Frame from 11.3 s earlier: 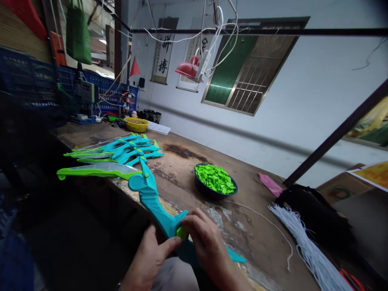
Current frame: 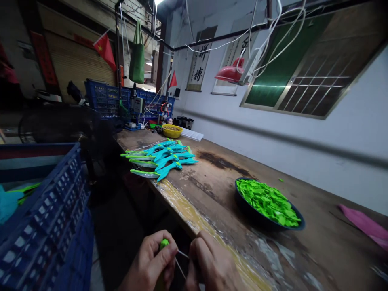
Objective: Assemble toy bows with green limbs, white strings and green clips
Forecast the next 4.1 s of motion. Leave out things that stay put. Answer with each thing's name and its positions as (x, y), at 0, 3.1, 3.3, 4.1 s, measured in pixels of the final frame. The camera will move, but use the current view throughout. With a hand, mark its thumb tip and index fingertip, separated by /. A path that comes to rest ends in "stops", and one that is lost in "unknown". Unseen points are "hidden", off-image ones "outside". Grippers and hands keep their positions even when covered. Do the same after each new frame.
teal toy bow with green limbs: hidden (116, 96) (180, 163) hidden
left hand: (176, 240)/(171, 257) (133, 77)/(127, 75) (191, 144)/(190, 142) unknown

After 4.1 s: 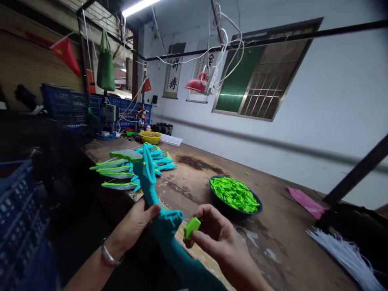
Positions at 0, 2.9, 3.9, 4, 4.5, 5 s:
teal toy bow with green limbs: hidden (204, 270) (164, 256) (164, 258) (170, 263) (174, 271)
small green clip: hidden hidden hidden hidden (190, 247) (174, 284)
right hand: (189, 232)/(193, 222) (226, 290)/(220, 263) (225, 193)/(227, 191) (225, 191)/(226, 189) (190, 239)/(184, 241) (179, 273)/(177, 279)

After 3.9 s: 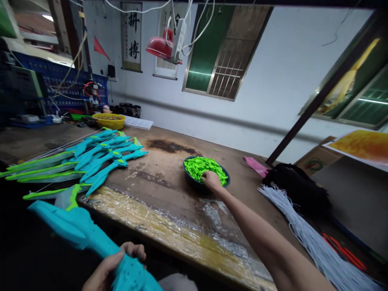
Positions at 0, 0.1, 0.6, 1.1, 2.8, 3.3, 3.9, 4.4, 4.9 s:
teal toy bow with green limbs: (130, 273) (131, 275) outside outside outside outside outside outside outside
small green clip: hidden hidden (160, 265) outside hidden outside outside outside outside
white string: hidden hidden hidden hidden hidden hidden (295, 261) outside outside
left hand: (128, 249)/(127, 253) (127, 249)/(129, 248) (137, 256)/(139, 257) (138, 286)/(145, 264) unknown
right hand: (199, 173)/(200, 171) (198, 171)/(200, 169) (159, 256)/(152, 256) outside outside outside (286, 282)/outside outside outside

